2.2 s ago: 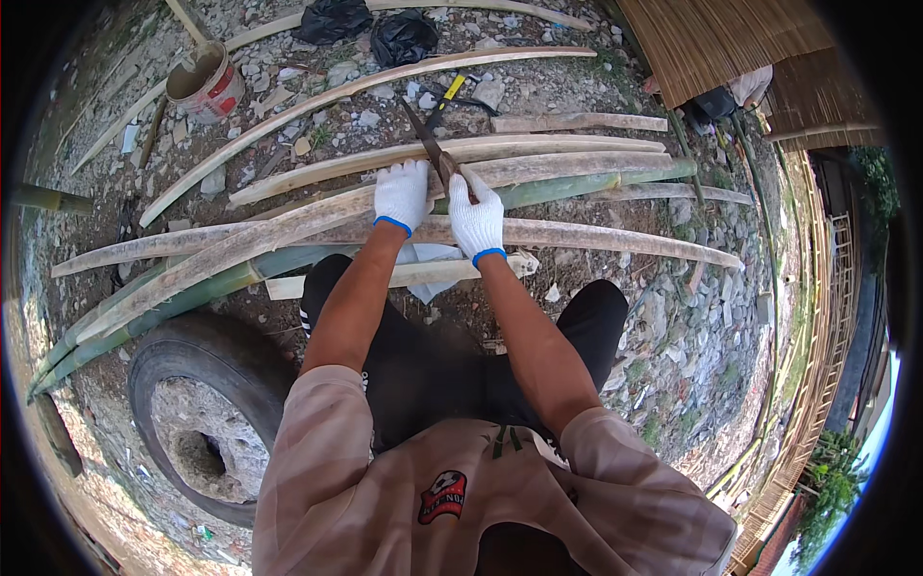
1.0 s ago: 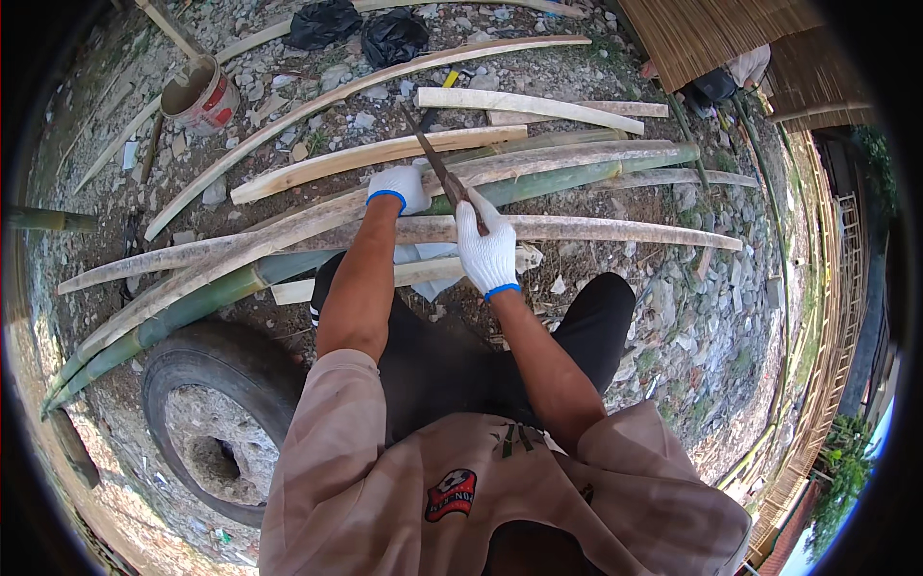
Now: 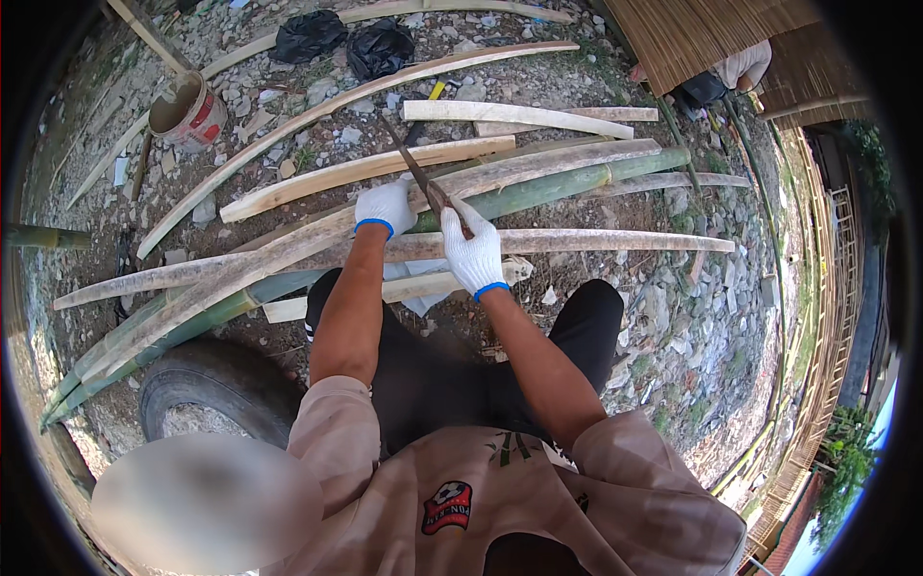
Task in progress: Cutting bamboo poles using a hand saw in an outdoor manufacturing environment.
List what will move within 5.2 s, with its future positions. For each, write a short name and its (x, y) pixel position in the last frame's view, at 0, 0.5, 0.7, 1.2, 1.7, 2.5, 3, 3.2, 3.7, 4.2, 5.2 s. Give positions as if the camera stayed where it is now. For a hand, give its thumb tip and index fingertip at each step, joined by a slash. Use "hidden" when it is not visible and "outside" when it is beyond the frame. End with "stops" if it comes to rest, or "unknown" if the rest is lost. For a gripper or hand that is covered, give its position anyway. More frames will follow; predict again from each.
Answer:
hand saw with wooden handle: (423, 179) (425, 181) (427, 176) (454, 254) (454, 242) (424, 192) (443, 211) (453, 250) (451, 237) (450, 218) (430, 171)
long weathered wooden plank: (384, 206) (399, 202) (401, 197) (394, 201) (396, 205) (389, 205) (398, 199) (391, 207) (395, 203) stops
left hand: (413, 209)/(403, 188) (410, 218)/(398, 192) (413, 196)/(401, 186) (408, 184)/(395, 197) (407, 177)/(395, 197) (405, 178)/(396, 195) (403, 176)/(392, 195) (401, 180)/(389, 197) (407, 175)/(391, 199) stops
right hand: (447, 210)/(453, 197) (446, 223)/(453, 211) (448, 216)/(457, 198) (468, 296)/(476, 270) (477, 288)/(481, 266) (450, 234)/(456, 218) (455, 242)/(460, 230) (466, 280)/(472, 258) (466, 277)/(474, 256) (469, 254)/(474, 236) (450, 217)/(456, 207)

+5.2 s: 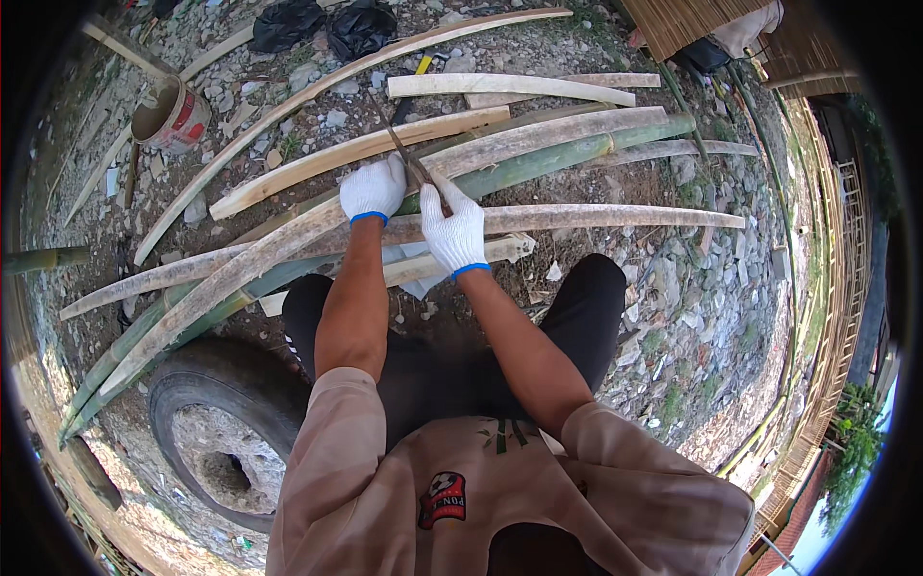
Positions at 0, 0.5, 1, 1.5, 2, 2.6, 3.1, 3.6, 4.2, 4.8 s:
hand saw with wooden handle: (405, 154) (399, 152) (429, 211) (436, 213) (452, 215) (450, 225) (444, 202) (432, 177) (430, 178) (454, 232)
left hand: (390, 161)/(381, 184) (390, 157)/(380, 178) (382, 159)/(371, 180) (393, 196)/(379, 169) (409, 205)/(394, 182) (407, 213)/(398, 190) (412, 216)/(401, 195) stops
right hand: (430, 200)/(437, 188) (427, 192)/(434, 179) (458, 259)/(465, 235) (465, 261)/(470, 238) (482, 278)/(490, 250) (468, 297)/(487, 261) (466, 247)/(472, 229) (455, 224)/(462, 209) (453, 218)/(460, 205) (487, 294)/(496, 268)

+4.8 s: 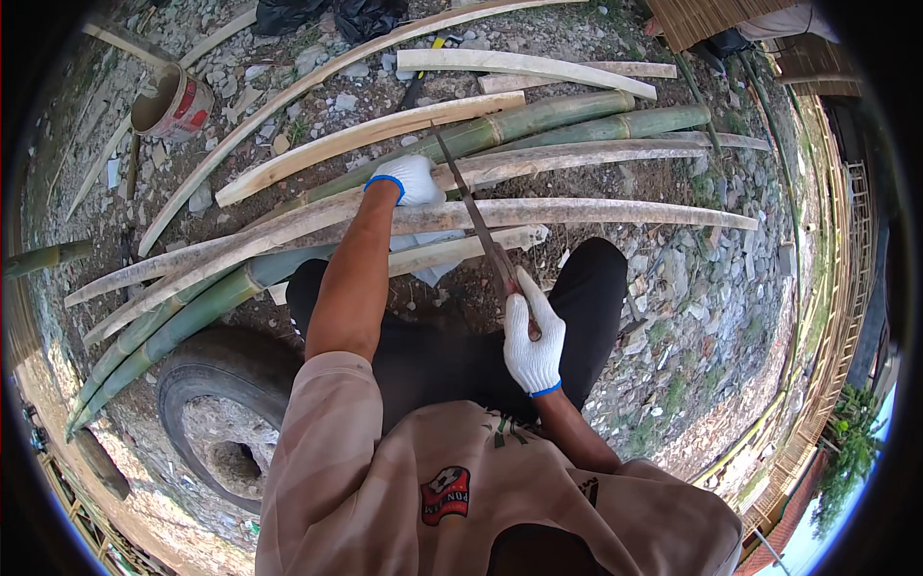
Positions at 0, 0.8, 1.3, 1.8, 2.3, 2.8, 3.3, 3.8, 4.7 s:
hand saw with wooden handle: (477, 220) (453, 165) (453, 171) (459, 184) (465, 203) (475, 219) (460, 177) (461, 181) (472, 205)
right hand: (510, 284)/(518, 258) (473, 208)/(481, 192) (477, 212)/(485, 195) (484, 229)/(490, 211) (490, 253)/(497, 230) (497, 268)/(504, 245) (479, 218)/(486, 200) (483, 227)/(492, 208) (497, 263)/(507, 239)

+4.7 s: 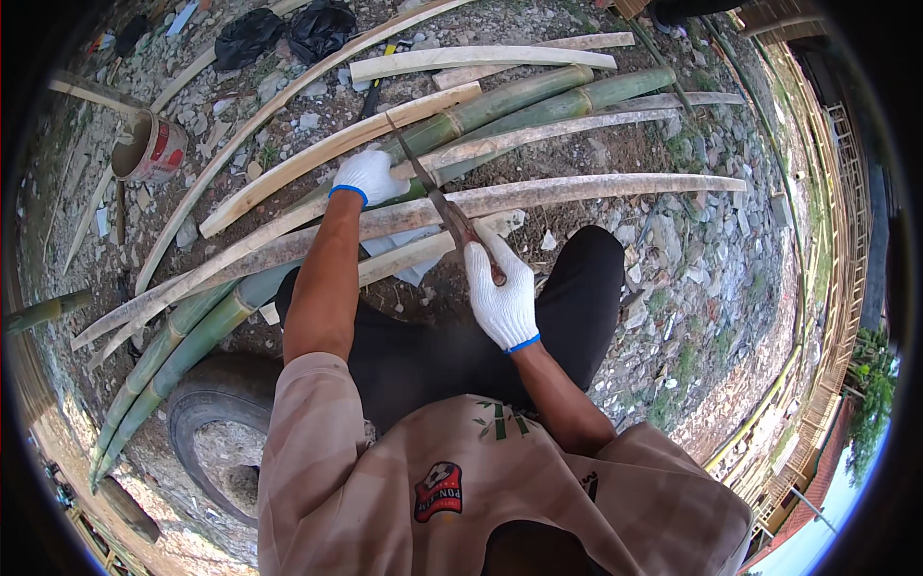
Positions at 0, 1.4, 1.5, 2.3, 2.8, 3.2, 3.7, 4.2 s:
hand saw with wooden handle: (436, 194) (434, 201) (435, 202) (432, 192) (424, 182) (433, 197) (415, 163) (414, 156)
long weathered wooden plank: (375, 179) (372, 207) (373, 207) (368, 203) (366, 198) stops
left hand: (406, 183)/(388, 170) (410, 207)/(392, 184) (412, 210)/(392, 187) (395, 217)/(376, 183) (403, 193)/(375, 183) (404, 191)/(384, 180) (406, 187)/(379, 187) (408, 182)/(382, 182)
right hand: (469, 248)/(477, 223) (462, 251)/(466, 219) (462, 255)/(466, 223) (456, 239)/(462, 207) (452, 224)/(458, 200) (458, 246)/(464, 215) (435, 196)/(440, 177) (426, 181)/(429, 170)

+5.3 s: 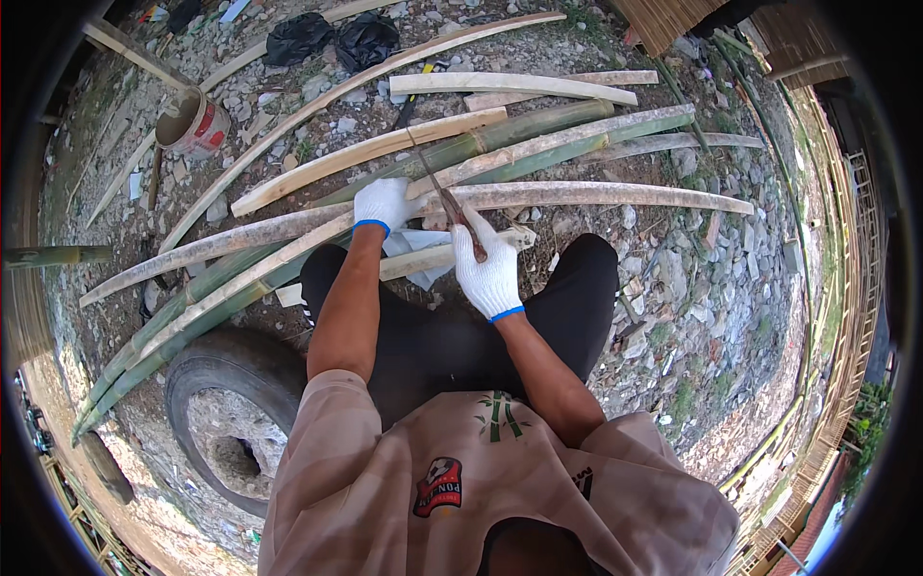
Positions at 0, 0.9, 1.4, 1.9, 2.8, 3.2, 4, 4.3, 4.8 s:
hand saw with wooden handle: (443, 193) (442, 181) (437, 171) (444, 173) (442, 180) (451, 220) (453, 231) (445, 183) (446, 185)
right hand: (459, 229)/(466, 207) (454, 211)/(462, 199) (446, 199)/(456, 183) (454, 213)/(462, 196) (449, 213)/(457, 196) (464, 270)/(471, 246) (467, 284)/(475, 257) (451, 211)/(460, 195) (450, 217)/(459, 199)

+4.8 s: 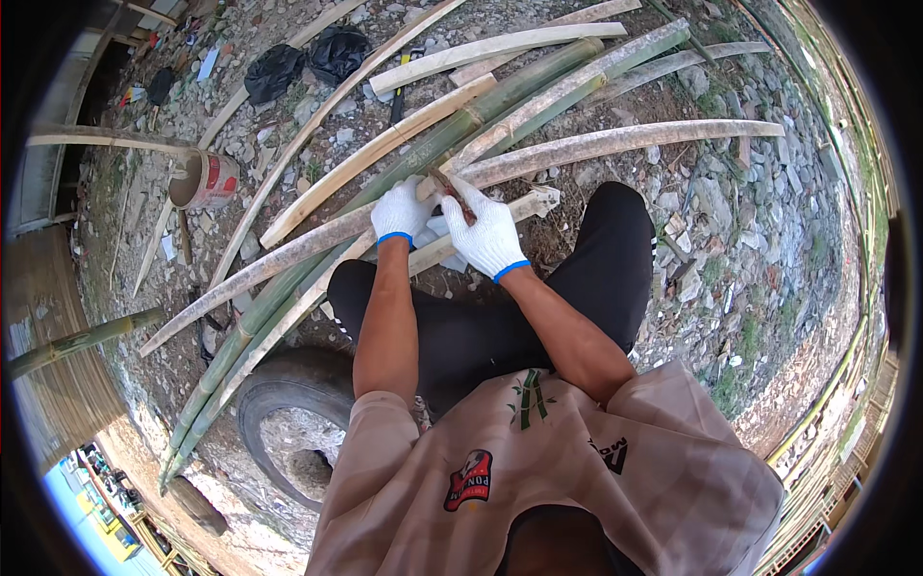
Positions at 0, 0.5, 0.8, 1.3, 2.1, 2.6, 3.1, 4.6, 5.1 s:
hand saw with wooden handle: (434, 171) (437, 184) (442, 181) (437, 177) (468, 232) (467, 227) (465, 223) (425, 177) (421, 163)
left hand: (437, 196)/(419, 179) (432, 200)/(415, 181) (433, 197)/(417, 178) (433, 196)/(417, 179) (425, 205)/(410, 187) (426, 206)/(411, 189) (426, 197)/(408, 177) (425, 202)/(409, 189) (418, 180)/(399, 185)
right hand: (447, 201)/(453, 180) (455, 219)/(461, 199) (460, 216)/(464, 192) (454, 212)/(459, 192) (500, 283)/(504, 249) (499, 281)/(502, 246) (495, 261)/(498, 234) (443, 211)/(446, 186) (443, 195)/(445, 173)

